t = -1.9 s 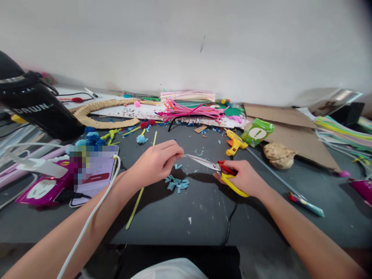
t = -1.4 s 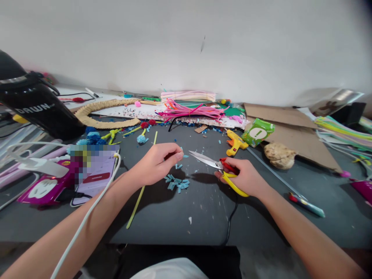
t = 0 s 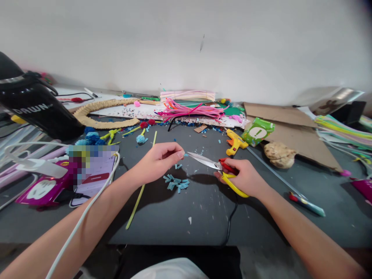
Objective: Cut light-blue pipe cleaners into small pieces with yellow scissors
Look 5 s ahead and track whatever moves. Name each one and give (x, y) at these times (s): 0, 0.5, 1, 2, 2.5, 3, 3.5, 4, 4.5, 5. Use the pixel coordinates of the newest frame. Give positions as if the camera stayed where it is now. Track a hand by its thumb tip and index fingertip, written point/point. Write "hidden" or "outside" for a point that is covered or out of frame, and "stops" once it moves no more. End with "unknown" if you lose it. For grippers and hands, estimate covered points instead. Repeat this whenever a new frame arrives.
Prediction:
short light-blue pipe cleaner piece: (186, 155) (186, 154) (185, 154) (185, 153) (186, 153) (187, 152) (187, 153) (187, 153) (173, 148) (170, 150)
left hand: (186, 153)/(181, 161) (185, 153)/(180, 161) (184, 150)/(176, 162) (184, 149)/(177, 162) (185, 150)/(181, 160) (185, 150)/(182, 159) (185, 151)/(183, 159) (185, 151)/(183, 159) (171, 147)/(171, 151) (168, 148)/(166, 151)

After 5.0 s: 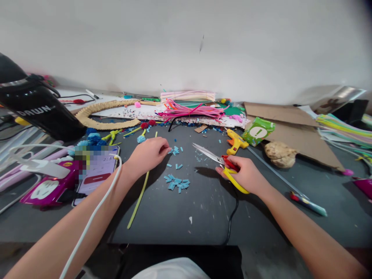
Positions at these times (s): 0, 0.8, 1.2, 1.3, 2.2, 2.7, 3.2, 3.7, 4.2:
short light-blue pipe cleaner piece: (169, 165) (170, 165) (178, 154) (180, 154) (186, 153) stops
left hand: (169, 148)/(167, 151) (169, 166)/(169, 165) (176, 155)/(174, 157) (180, 155)/(178, 155) (184, 153)/(182, 158) stops
right hand: (217, 173)/(232, 172) (221, 170)/(230, 168) (220, 171)/(226, 166) (220, 171)/(226, 167) (220, 173)/(227, 169) (220, 172)/(230, 172) stops

